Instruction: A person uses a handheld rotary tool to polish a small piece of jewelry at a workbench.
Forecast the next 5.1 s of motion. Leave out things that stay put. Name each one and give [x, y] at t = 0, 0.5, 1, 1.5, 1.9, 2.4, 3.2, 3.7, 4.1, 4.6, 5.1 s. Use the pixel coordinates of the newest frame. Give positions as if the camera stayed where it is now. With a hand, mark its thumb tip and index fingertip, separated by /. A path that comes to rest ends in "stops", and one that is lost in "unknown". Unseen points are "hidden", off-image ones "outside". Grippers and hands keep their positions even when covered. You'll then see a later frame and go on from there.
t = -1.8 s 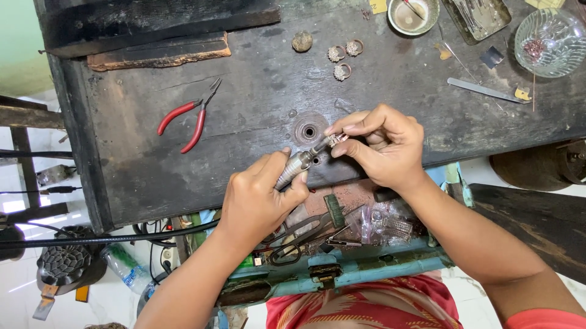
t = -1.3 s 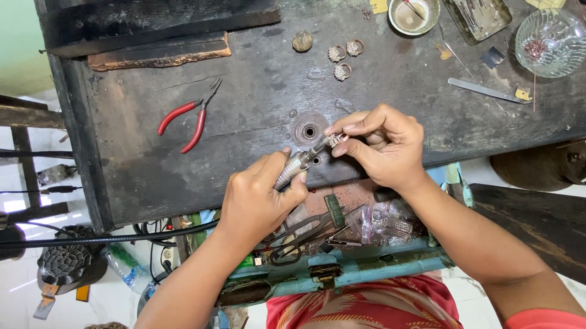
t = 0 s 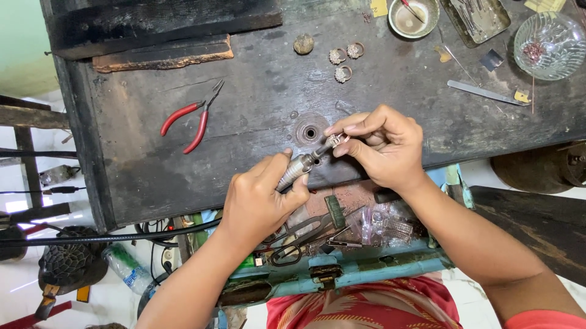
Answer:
right hand: [333, 148]/[350, 135] [332, 140]/[333, 123] [334, 141]/[342, 126] [333, 142]/[342, 127] [333, 143]/[342, 127] stops

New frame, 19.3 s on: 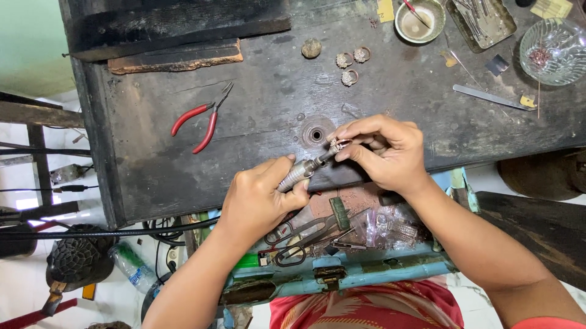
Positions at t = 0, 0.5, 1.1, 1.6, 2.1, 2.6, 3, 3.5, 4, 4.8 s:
left hand: [308, 183]/[295, 168] [307, 184]/[295, 168] [308, 185]/[294, 170] [308, 185]/[294, 169] [308, 185]/[293, 171] [304, 178]/[285, 178] [306, 177]/[290, 174] [308, 178]/[291, 172] [306, 177]/[289, 177] [307, 175]/[288, 179]
right hand: [335, 151]/[344, 136] [335, 150]/[344, 138] [332, 152]/[343, 140] [333, 152]/[342, 139] [333, 151]/[344, 139] [328, 148]/[330, 124] [335, 149]/[340, 128] stops

